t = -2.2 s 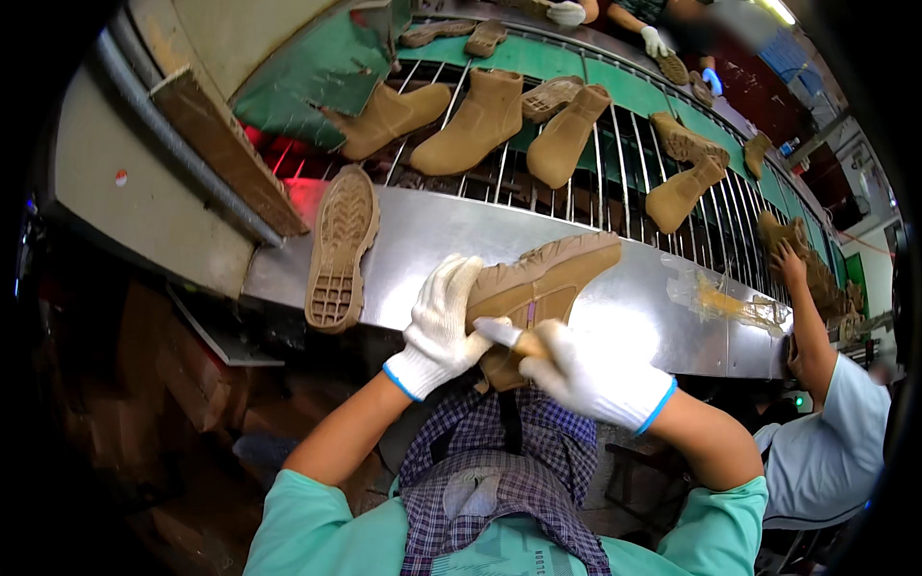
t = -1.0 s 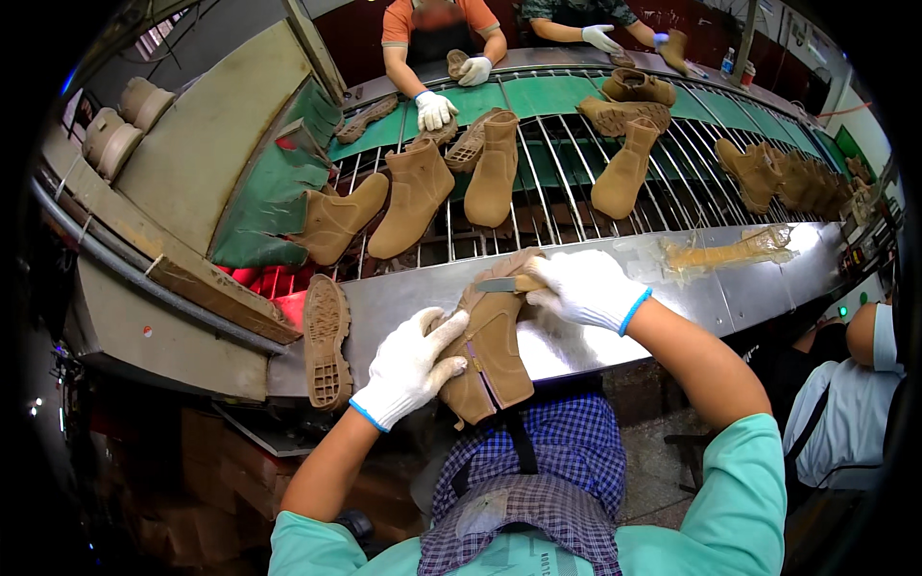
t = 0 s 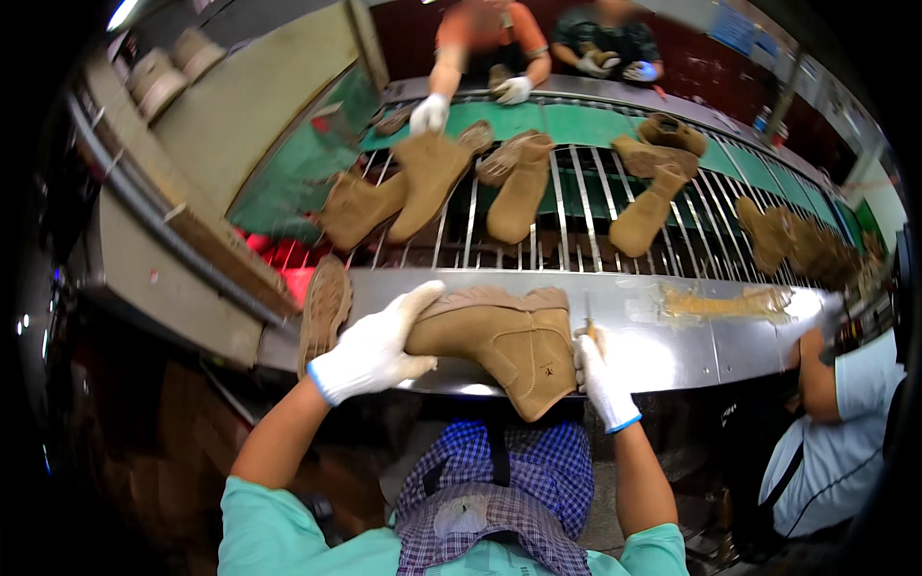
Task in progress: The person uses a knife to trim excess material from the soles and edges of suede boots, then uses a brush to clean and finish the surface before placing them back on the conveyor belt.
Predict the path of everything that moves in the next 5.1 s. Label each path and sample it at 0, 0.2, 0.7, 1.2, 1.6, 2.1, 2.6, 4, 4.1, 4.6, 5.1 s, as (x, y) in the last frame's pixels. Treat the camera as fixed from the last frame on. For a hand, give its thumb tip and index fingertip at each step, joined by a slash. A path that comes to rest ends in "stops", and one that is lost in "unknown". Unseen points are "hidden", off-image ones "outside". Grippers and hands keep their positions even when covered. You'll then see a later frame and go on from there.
tan suede boot with sole: (504, 338) (498, 354) (514, 354) (512, 358) (506, 365) (486, 358) (491, 359) (508, 370) (512, 371) (479, 351) (452, 413)
wooden-handled knife: (591, 327) (567, 332) (554, 351) (564, 348) (576, 343) (519, 334) (514, 333) (554, 349) (559, 352) (638, 353) (673, 348)
left hand: (435, 363)/(439, 289) (445, 366)/(435, 304) (494, 357)/(505, 304) (489, 354)/(509, 315) (491, 356)/(509, 329) (472, 323)/(485, 296) (475, 312)/(481, 299) (527, 350)/(539, 292) (528, 352)/(550, 306) (428, 268)/(431, 255) (440, 292)/(456, 312)
right hand: (583, 342)/(590, 329) (557, 362)/(571, 339) (544, 372)/(557, 349) (567, 361)/(573, 347) (568, 358)/(576, 347) (518, 352)/(520, 343) (524, 362)/(515, 324) (564, 364)/(572, 336) (555, 371)/(566, 340) (631, 367)/(644, 338) (530, 411)/(529, 411)

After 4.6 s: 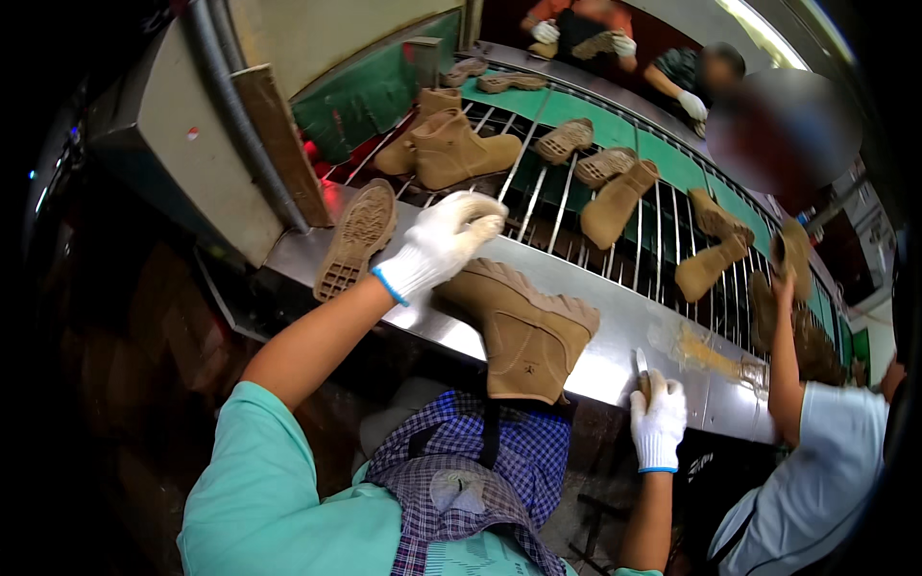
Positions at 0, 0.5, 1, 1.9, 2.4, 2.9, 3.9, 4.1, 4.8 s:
tan suede boot with sole: (519, 328) (473, 382) (468, 388) hidden hidden hidden hidden hidden hidden
wooden-handled knife: (644, 379) (688, 391) stops
tan rubber sole: (356, 239) (356, 239) (356, 239) (356, 239) (356, 239) (356, 239) (407, 274) (468, 313) (584, 429)
tan suede boot upper: (709, 268) (709, 268) (709, 268) hidden hidden (597, 329) (609, 443) (651, 396) (601, 496)
left hand: (497, 230)/(502, 218) (495, 257)/(498, 283) (503, 267)/(507, 299) (524, 318)/(513, 307) (532, 302)/(524, 289) (576, 332)/(567, 314) (434, 222)/(405, 206) (488, 244)/(470, 232) (591, 417)/(604, 392)
right hand: (637, 389)/(656, 367) (541, 402)/(537, 402) (495, 394)/(472, 376) (597, 187)/(601, 179) (530, 216)/(529, 204) (583, 322)/(577, 306) (602, 368)/(595, 361) (595, 326)/(588, 319) (639, 463)/(602, 459)

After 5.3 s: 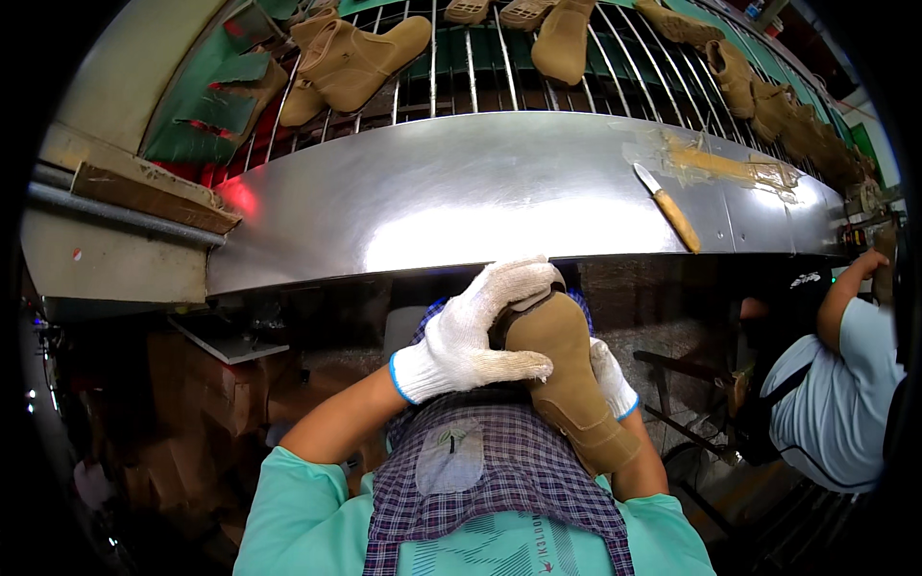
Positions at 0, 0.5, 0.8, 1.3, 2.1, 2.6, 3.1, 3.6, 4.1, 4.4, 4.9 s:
tan rubber sole: (504, 328) (489, 329) (479, 329) (487, 324) (460, 283) (458, 293) (476, 287) (474, 299) (397, 280) (467, 262) (459, 241)
tan suede boot upper: (565, 377) (558, 376) (545, 378) (552, 378) (493, 374) (483, 394) (490, 389) (484, 389) (456, 333) (421, 342) (428, 336)
left hand: (546, 372)/(543, 271) (528, 377)/(526, 275) (514, 387)/(513, 284) (517, 374)/(536, 290) (454, 346)/(430, 275) (498, 241)/(507, 215) (455, 331)/(466, 255) (461, 337)/(488, 253) (438, 343)/(385, 187) (416, 273)/(435, 215) (435, 266)/(440, 209)
right hand: (590, 333)/(543, 339) (577, 336)/(537, 337) (571, 344)/(531, 340) (571, 340)/(536, 328) (503, 283)/(502, 176) (506, 345)/(509, 216) (516, 312)/(526, 206) (526, 321)/(523, 236) (509, 246)/(497, 210) (475, 297)/(471, 227) (464, 241)/(468, 222)

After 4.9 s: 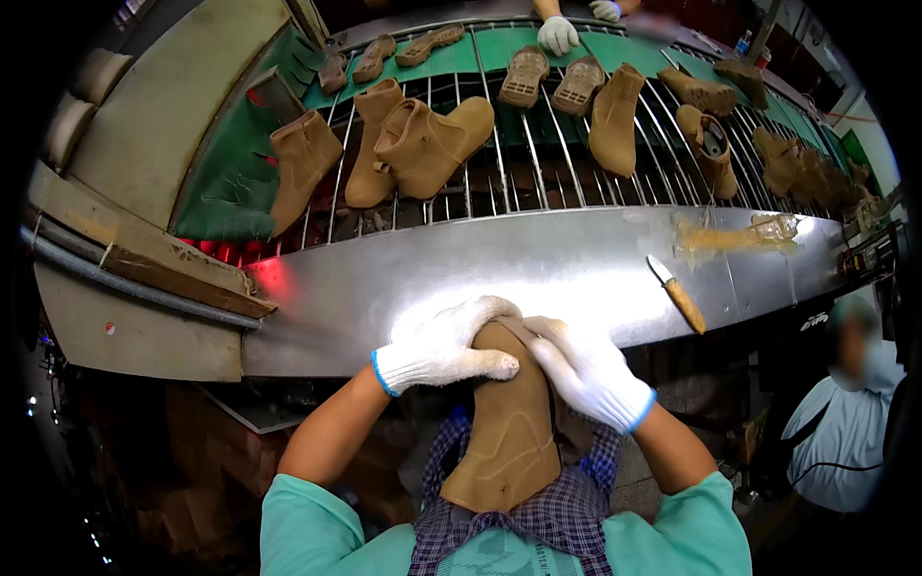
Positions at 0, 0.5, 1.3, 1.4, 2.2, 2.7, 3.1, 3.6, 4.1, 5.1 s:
wooden-handled knife: (677, 294) (677, 294) (677, 294) (677, 294) (677, 294) (677, 294) (669, 282) (661, 269) (653, 259) (363, 372)
tan rubber sole: (533, 343) (534, 362) (516, 371) (518, 369) (549, 297) (578, 262) (640, 289) (490, 192) (423, 295) (423, 281)
tan suede boot upper: (507, 425) (498, 433) (494, 475) (497, 479) (463, 339) (512, 301) (599, 298) (438, 241) (431, 343) (429, 323)
left hand: (515, 367)/(508, 309) (518, 304)/(513, 306) (487, 327)/(491, 310) (500, 341)/(493, 307) (475, 397)/(445, 281) (526, 371)/(471, 254) (577, 368)/(533, 259) (452, 265)/(388, 207) (407, 363)/(376, 359) (415, 338)/(376, 295)
right hand: (539, 344)/(536, 323) (542, 406)/(546, 347) (480, 432)/(510, 322) (472, 438)/(503, 324) (574, 339)/(523, 227) (617, 287)/(565, 214) (671, 315)/(629, 252) (574, 184)/(558, 158) (661, 258)/(658, 234) (405, 372)/(420, 348)

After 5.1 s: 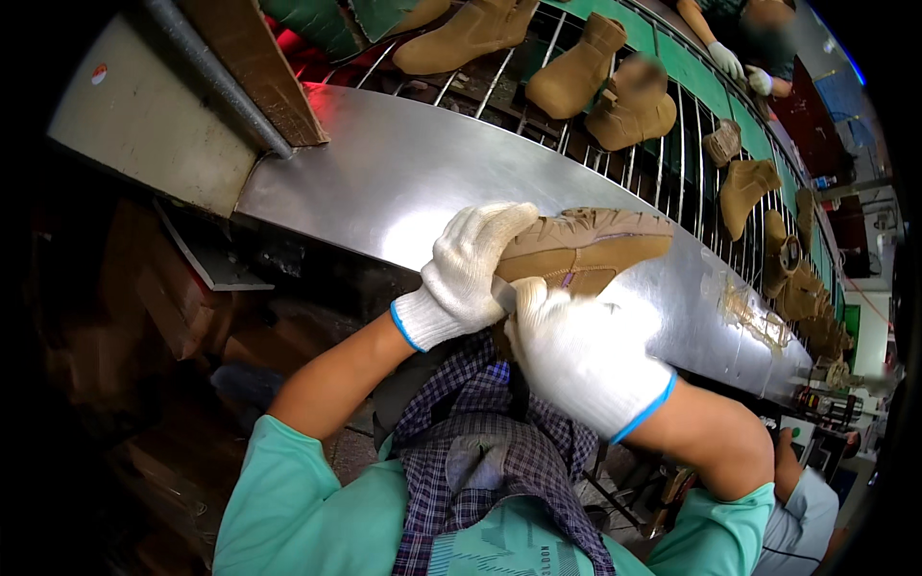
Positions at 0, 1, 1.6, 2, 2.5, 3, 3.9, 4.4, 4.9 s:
wooden-handled knife: (511, 302) (628, 264) (594, 244) (656, 268) (614, 248) (659, 254) (684, 241) (623, 250) (634, 268)
tan rubber sole: (583, 226) (610, 219) (613, 212) (620, 209) (609, 201) (627, 211) (586, 212) (641, 225) (583, 204)
tan suede boot upper: (565, 271) (567, 290) (541, 287) (562, 283) (554, 282) (564, 285) (550, 273) (544, 285) (580, 266)
left hand: (527, 275)/(524, 210) (564, 276)/(586, 219) (590, 274)/(598, 181) (606, 278)/(609, 185) (597, 274)/(605, 182) (601, 267)/(619, 185) (575, 234)/(573, 182) (628, 252)/(650, 215) (516, 268)/(537, 163)
right hand: (523, 313)/(552, 294) (640, 271)/(659, 277) (608, 248)/(625, 257) (674, 276)/(690, 279) (624, 254)/(628, 265) (657, 257)/(675, 263) (689, 259)/(688, 251) (639, 278)/(656, 264) (647, 274)/(648, 256)

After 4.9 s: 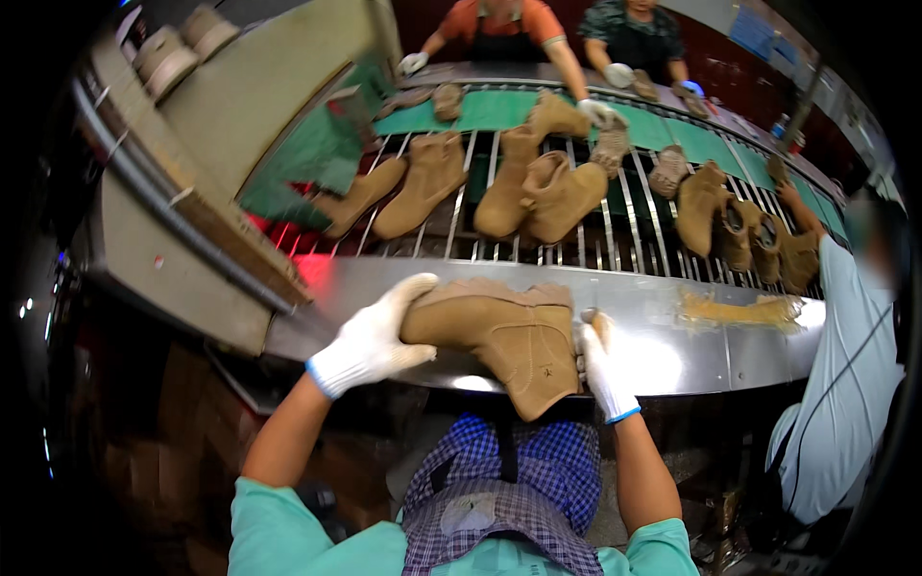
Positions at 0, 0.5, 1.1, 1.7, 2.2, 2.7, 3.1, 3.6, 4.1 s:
wooden-handled knife: (595, 325) (520, 334) (512, 363) (577, 379) (526, 364) (567, 306) (568, 303) (626, 316) (618, 328)
tan rubber sole: (493, 292) (518, 301) (517, 328) (445, 320) (434, 325) (430, 311) (426, 318) (480, 316) (469, 318)
tan suede boot upper: (507, 340) (502, 354) (496, 378) (510, 381) (498, 385) (505, 368) (505, 374) (494, 359) (464, 350)
left hand: (435, 352)/(430, 278) (480, 319)/(484, 294) (473, 332)/(491, 319) (534, 372)/(543, 302) (526, 351)/(537, 298) (535, 353)/(539, 288) (527, 357)/(535, 294) (518, 460)/(534, 440) (491, 401)/(513, 380)
right hand: (592, 325)/(594, 310) (529, 362)/(531, 325) (527, 389)/(529, 349) (576, 387)/(571, 389) (523, 375)/(534, 356) (558, 329)/(563, 314) (541, 323)/(550, 312) (618, 327)/(634, 311) (553, 326)/(538, 319)

